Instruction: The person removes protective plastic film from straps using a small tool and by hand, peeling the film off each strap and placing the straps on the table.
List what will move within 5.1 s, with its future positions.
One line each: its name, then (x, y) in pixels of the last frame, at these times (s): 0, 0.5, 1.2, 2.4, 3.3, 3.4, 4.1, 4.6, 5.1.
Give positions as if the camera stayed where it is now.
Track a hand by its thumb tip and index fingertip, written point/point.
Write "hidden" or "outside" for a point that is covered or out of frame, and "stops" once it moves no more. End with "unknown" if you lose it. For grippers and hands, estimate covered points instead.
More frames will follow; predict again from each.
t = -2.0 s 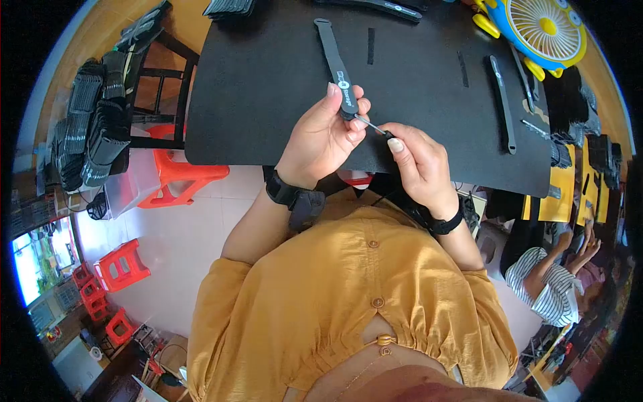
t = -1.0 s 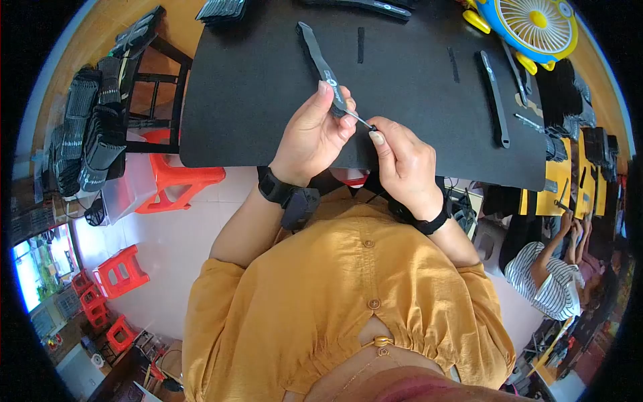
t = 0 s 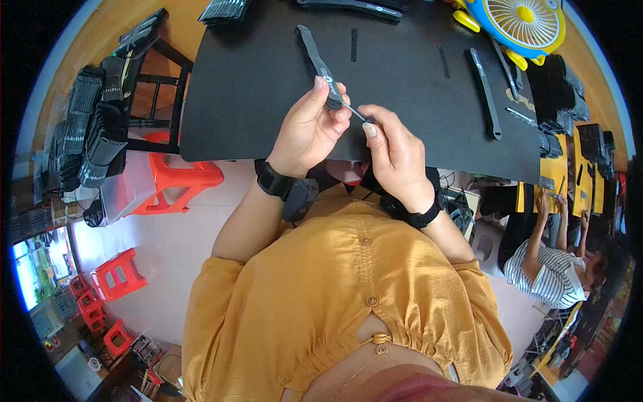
bundle of black straps: (318, 66) (329, 67) (409, 88) (421, 90) (380, 67) (355, 57) (345, 65) (339, 68) (344, 70)
small yellow-handled screwdriver: (367, 121) (363, 125) hidden (511, 137) (422, 109) (420, 114) (390, 122) stops
left hand: (313, 79)/(341, 87) (324, 81)/(349, 95) (364, 115)/(354, 121) (384, 109)/(376, 100) (375, 119)/(393, 117) (358, 93)/(378, 91) (347, 86)/(367, 86) (350, 88)/(364, 89) (358, 92)/(371, 94)
right hand: (370, 126)/(364, 115) (365, 128)/(350, 101) (366, 169)/(345, 146) (500, 127)/(509, 115) (420, 90)/(410, 75) (417, 101)/(405, 97) (386, 124)/(383, 120) (386, 122)/(384, 116) (389, 124)/(379, 99)

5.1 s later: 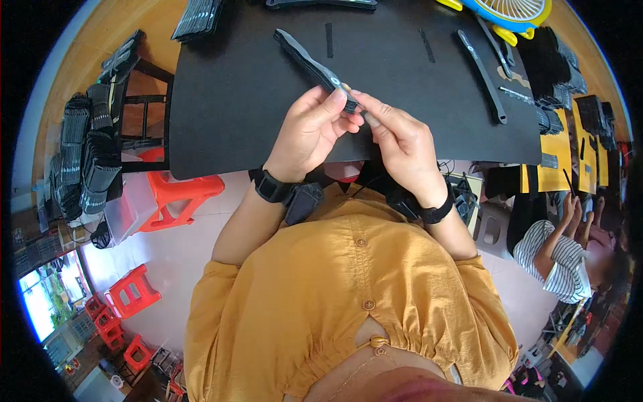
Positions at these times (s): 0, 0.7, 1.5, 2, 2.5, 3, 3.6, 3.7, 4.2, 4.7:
bundle of black straps: (316, 70) (318, 101) (331, 103) (341, 94) (405, 89) (413, 93) (371, 143) (370, 141) (305, 148) (325, 116)
small yellow-handled screwdriver: (372, 119) hidden hidden (408, 148) (440, 130) (432, 135) (424, 141) (431, 140) (506, 132) (482, 123)
black strap with white logo: hidden hidden (360, 126) (373, 128) (402, 115) (408, 102) (394, 146) (396, 142) (478, 103) (425, 111)
left hand: (334, 91)/(349, 91) (362, 133)/(339, 149) (354, 146)/(347, 162) (372, 145)/(359, 156) (376, 141)/(372, 151) (372, 135)/(386, 115) (387, 157)/(394, 139) (388, 149)/(389, 137) (324, 153)/(325, 149) (351, 116)/(363, 116)
right hand: (372, 120)/(357, 95) (389, 136)/(366, 112) (383, 146)/(365, 120) (376, 136)/(372, 119) (419, 110)/(406, 111) (374, 141)/(379, 118) (421, 110)/(401, 118) (433, 107)/(411, 114) (541, 117)/(529, 111) (514, 95)/(492, 93)

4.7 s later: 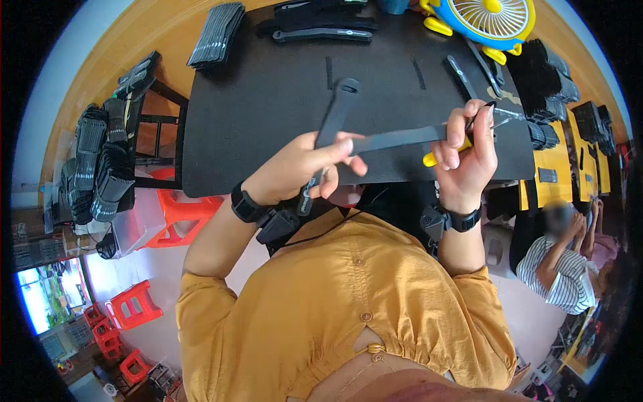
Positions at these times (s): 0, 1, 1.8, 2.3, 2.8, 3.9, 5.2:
bundle of black straps: (325, 144) (303, 56) (309, 55) (309, 56) (299, 49) (313, 35) (309, 47)
small yellow-handled screwdriver: (464, 142) (439, 69) (439, 71) (436, 68) (436, 60) (369, 79) (369, 79)
black strap with white logo: (412, 136) (367, 62) (370, 61) (369, 60) stops
left hand: (347, 143)/(359, 143) (323, 61)/(314, 67) (325, 60)/(310, 67) (325, 60)/(310, 66) (317, 48)/(312, 55) (309, 46)/(335, 48) (315, 51)/(332, 56)
right hand: (493, 112)/(471, 113) (415, 58)/(419, 66) (417, 61)/(421, 69) (415, 61)/(423, 68) (409, 47)/(409, 50) (360, 79)/(360, 78) (363, 77)/(364, 74)

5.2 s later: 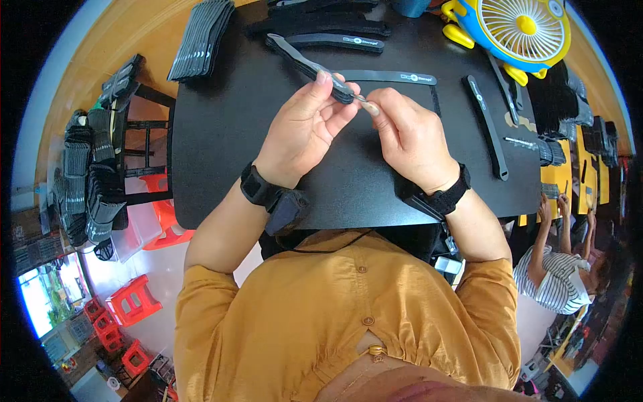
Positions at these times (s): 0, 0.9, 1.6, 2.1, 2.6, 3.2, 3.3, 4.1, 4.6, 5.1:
bundle of black straps: (308, 68) (320, 69) (330, 79) (314, 71) (307, 72) (307, 66) (306, 61) (400, 91) (350, 102) (246, 123)
small yellow-handled screwdriver: (380, 115) hidden (400, 109) (385, 118) (383, 116) (408, 105) (413, 104) (445, 92) (456, 115) (499, 152)
black strap with white logo: hidden hidden hidden hidden hidden (357, 102) (358, 101) (409, 93) (413, 79) (439, 130)
left hand: (315, 75)/(336, 80) (332, 74)/(358, 85) (365, 110)/(371, 126) (337, 85)/(364, 108) (345, 91)/(359, 115) (357, 116)/(367, 123) (358, 113)/(367, 120) (377, 157)/(374, 162) (358, 118)/(365, 123) (270, 118)/(293, 119)
right hand: (372, 111)/(374, 107) (373, 104)/(356, 85) (391, 94)/(377, 93) (376, 117)/(370, 108) (376, 114)/(366, 104) (377, 113)/(361, 95) (377, 110)/(361, 93) (426, 76)/(418, 74) (471, 70)/(448, 58) (503, 112)/(483, 110)

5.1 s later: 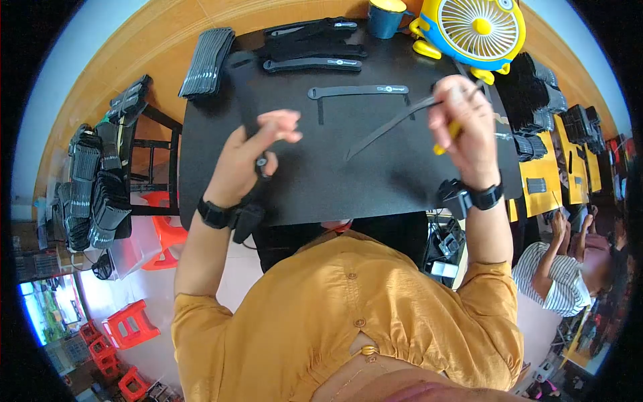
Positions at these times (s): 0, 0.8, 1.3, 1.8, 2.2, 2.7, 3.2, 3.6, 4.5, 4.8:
bundle of black straps: (251, 126) (310, 103) (295, 90) (295, 88) (297, 86) (297, 87) (297, 89) (299, 87) (293, 82) (286, 81)
small yellow-handled screwdriver: (456, 124) (448, 94) (430, 102) stops
black strap with white logo: (404, 116) (374, 86) (357, 96) (359, 90) stops
left hand: (271, 120)/(289, 123) (328, 123)/(334, 122) (315, 101)/(306, 110) (313, 96)/(301, 103) (316, 94)/(302, 104) (316, 95)/(301, 105) (316, 95)/(301, 105) (317, 94)/(301, 104) (313, 89)/(301, 96) (308, 86)/(298, 93)
right hand: (451, 90)/(437, 94) (433, 70)/(419, 69) (406, 94)/(409, 102) (409, 93)/(413, 100) (410, 92)/(411, 101) (410, 93)/(412, 102) (409, 92)/(411, 100) (410, 92)/(411, 101) (415, 91)/(414, 90) (408, 88)/(406, 93)

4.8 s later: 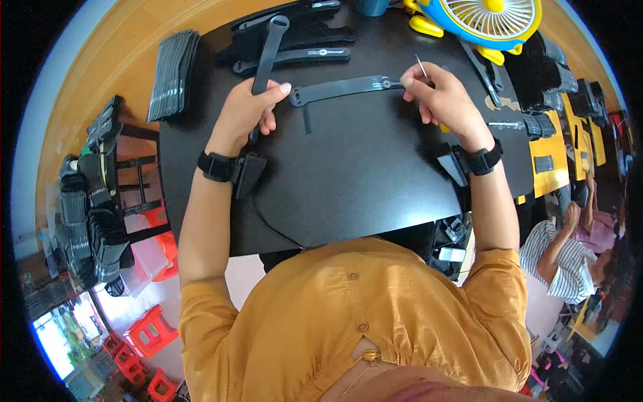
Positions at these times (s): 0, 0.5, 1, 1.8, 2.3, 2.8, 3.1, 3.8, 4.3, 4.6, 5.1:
bundle of black straps: (260, 84) (350, 101) (279, 62) (279, 79) (274, 81) (281, 81) (282, 94) (323, 71) (347, 65) (315, 85) (351, 110)
small yellow-handled screwdriver: (433, 92) (385, 97) (364, 107) (343, 117) (343, 117) (346, 120) (356, 118) (382, 113) (405, 89) (354, 125) (520, 80)
black strap with white logo: hidden hidden hidden hidden hidden hidden hidden (337, 79) (363, 87) (330, 124) (470, 59)
left hand: (287, 88)/(276, 95) (350, 114)/(366, 124) (288, 93)/(315, 87) (278, 89)/(307, 86) (282, 92)/(306, 91) (288, 89)/(313, 94) (318, 107)/(309, 129) (323, 125)/(328, 145) (350, 140)/(345, 148) (339, 131)/(336, 94) (324, 143)/(329, 136)
right hand: (407, 80)/(405, 84) (354, 70)/(347, 84) (351, 96)/(346, 102) (338, 120)/(336, 113) (341, 121)/(337, 114) (342, 122)/(312, 98) (350, 113)/(318, 95) (370, 83)/(349, 62) (368, 83)/(367, 79) (326, 144)/(326, 138) (543, 46)/(536, 55)

